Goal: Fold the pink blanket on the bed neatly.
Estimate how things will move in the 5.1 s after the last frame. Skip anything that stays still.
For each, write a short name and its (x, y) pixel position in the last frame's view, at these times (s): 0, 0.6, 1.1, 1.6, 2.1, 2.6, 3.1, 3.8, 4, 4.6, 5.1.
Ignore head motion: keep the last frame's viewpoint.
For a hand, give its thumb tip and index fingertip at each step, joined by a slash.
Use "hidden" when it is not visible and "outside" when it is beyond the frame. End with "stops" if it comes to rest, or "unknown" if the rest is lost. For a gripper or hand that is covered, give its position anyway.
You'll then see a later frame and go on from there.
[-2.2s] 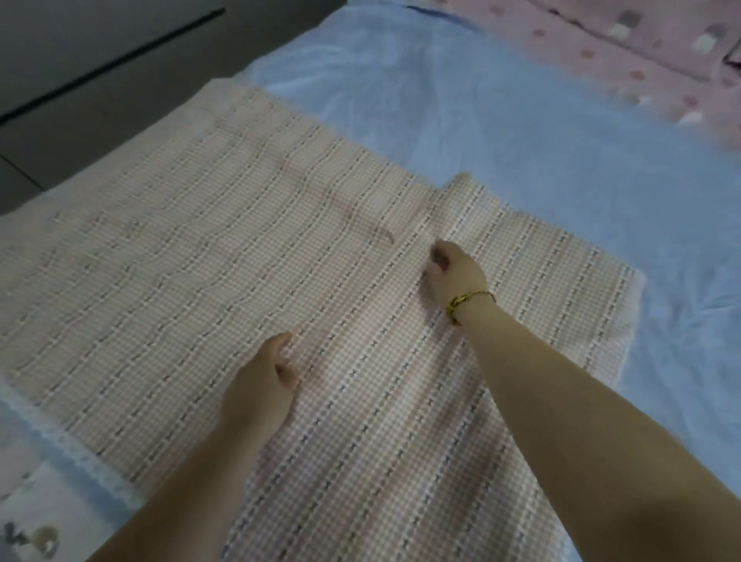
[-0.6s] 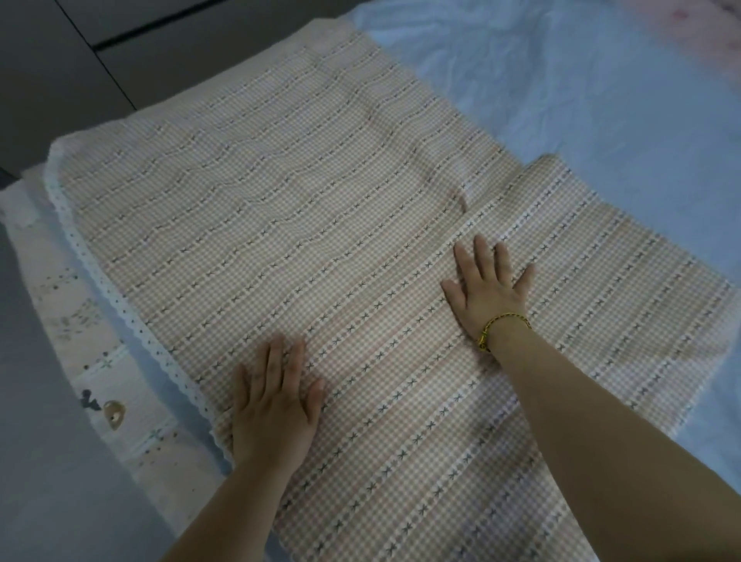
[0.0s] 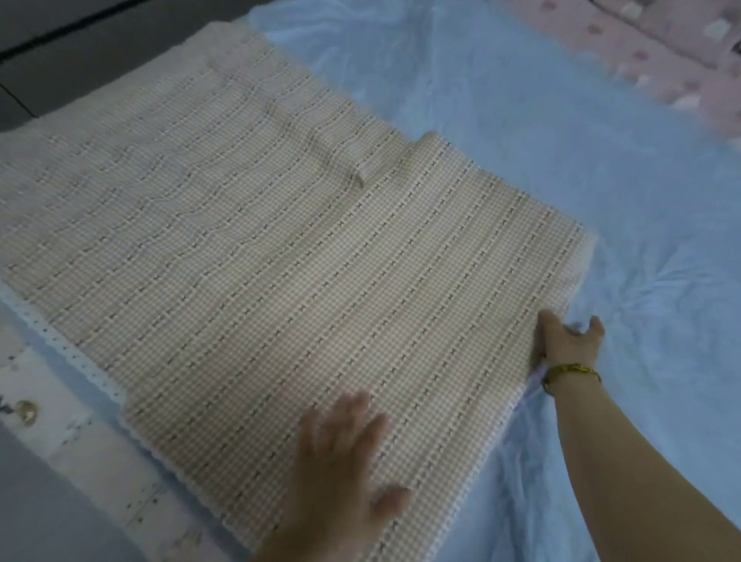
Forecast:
pink checked blanket: (289, 272) (313, 297) (544, 341) (516, 416) (498, 395) (426, 307) (383, 280) (343, 217) (346, 194) (349, 207) (343, 247)
left hand: (408, 492)/(373, 430) (428, 475)/(443, 406) outside outside (534, 437)/(481, 344) (439, 322)/(417, 280) (407, 287)/(412, 276) (301, 54)/(283, 51) (294, 6)/(288, 30) (287, 89)/(291, 71) (214, 184)/(220, 157)
right hand: (540, 314)/(574, 319) (570, 283)/(572, 269) outside outside (657, 368)/(675, 337) (563, 240)/(562, 254) (485, 243)/(501, 222) (352, 149)/(382, 138) (340, 103)/(379, 101) (355, 133)/(383, 121) (212, 272)/(245, 257)

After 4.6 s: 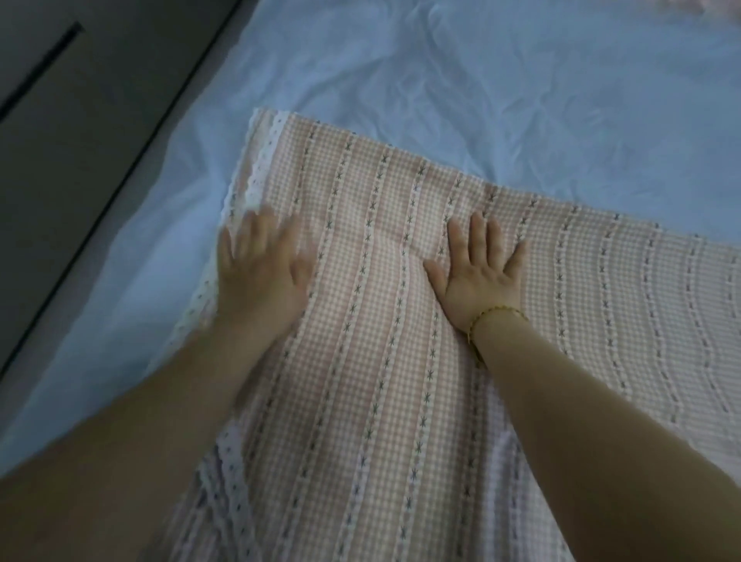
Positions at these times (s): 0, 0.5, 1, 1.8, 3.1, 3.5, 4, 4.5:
pink checked blanket: (475, 371) (594, 523) outside outside outside outside outside (562, 509)
left hand: (306, 246)/(284, 204) (302, 506)/(275, 438) outside outside outside outside (667, 424)/(661, 328) (608, 440)/(574, 361)
right hand: (428, 257)/(453, 216) outside outside outside outside unknown

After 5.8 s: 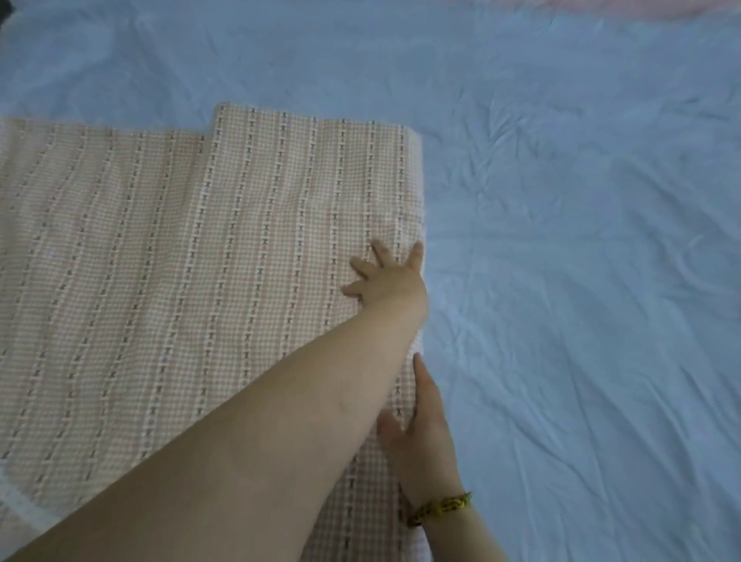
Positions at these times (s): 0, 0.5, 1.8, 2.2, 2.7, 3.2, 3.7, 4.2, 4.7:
pink checked blanket: (226, 319) (171, 324) (7, 314) outside outside outside outside (1, 309) (41, 314)
left hand: (419, 305)/(415, 237) (273, 212)/(279, 137) outside outside outside unknown
right hand: (378, 402)/(412, 344) (177, 425)/(199, 288) (32, 349)/(104, 306) (22, 468)/(77, 472) outside unknown

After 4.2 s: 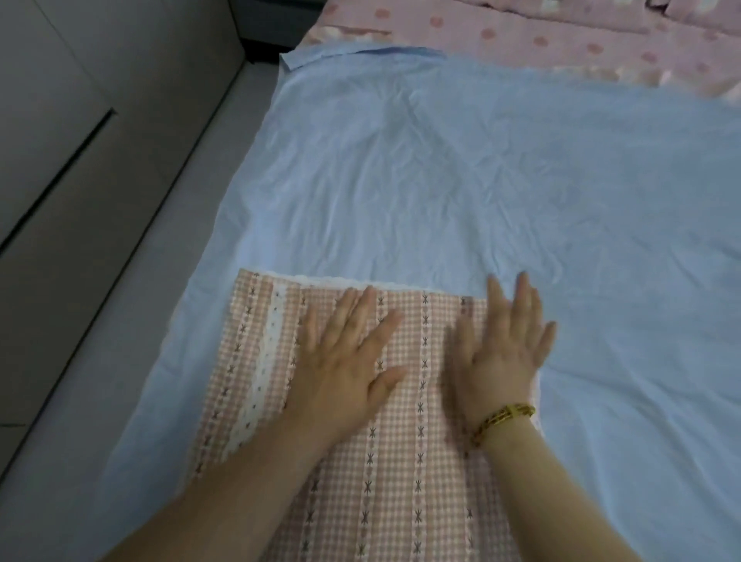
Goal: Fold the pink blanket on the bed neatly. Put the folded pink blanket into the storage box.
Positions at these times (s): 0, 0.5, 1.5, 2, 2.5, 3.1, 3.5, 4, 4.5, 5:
pink checked blanket: (370, 423) (381, 419) outside hidden hidden hidden hidden outside outside outside
left hand: (397, 343)/(384, 302) (383, 338)/(346, 276) (400, 451)/(384, 333) unknown
right hand: (463, 315)/(487, 276) (443, 346)/(476, 295) (560, 515)/(661, 427) unknown

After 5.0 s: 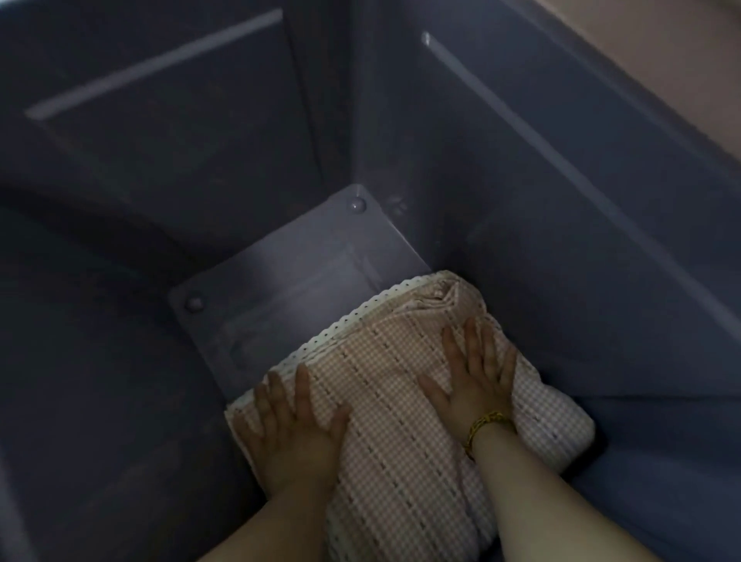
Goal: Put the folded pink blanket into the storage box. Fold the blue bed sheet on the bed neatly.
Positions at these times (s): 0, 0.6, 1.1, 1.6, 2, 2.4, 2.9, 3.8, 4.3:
pink checked blanket: (405, 417) (385, 463) hidden hidden hidden hidden hidden hidden hidden
left hand: (349, 402)/(291, 364) (290, 404)/(262, 350) unknown
right hand: (433, 380)/(455, 322) (422, 393)/(433, 320) unknown

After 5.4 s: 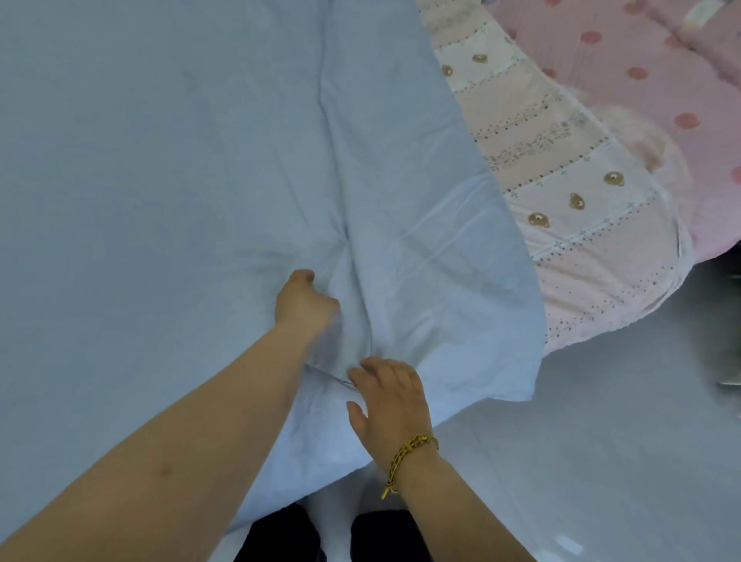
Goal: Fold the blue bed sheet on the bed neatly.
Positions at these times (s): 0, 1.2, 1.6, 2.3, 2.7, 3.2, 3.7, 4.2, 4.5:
blue bed sheet: (243, 209) (219, 223) (235, 216) (239, 243) (250, 247) (228, 232) (260, 240) (265, 240) (273, 243)
left hand: (331, 299)/(304, 269) outside (76, 440)/(59, 454) outside outside outside outside outside outside
right hand: (341, 407)/(343, 377) outside outside outside outside outside outside outside outside

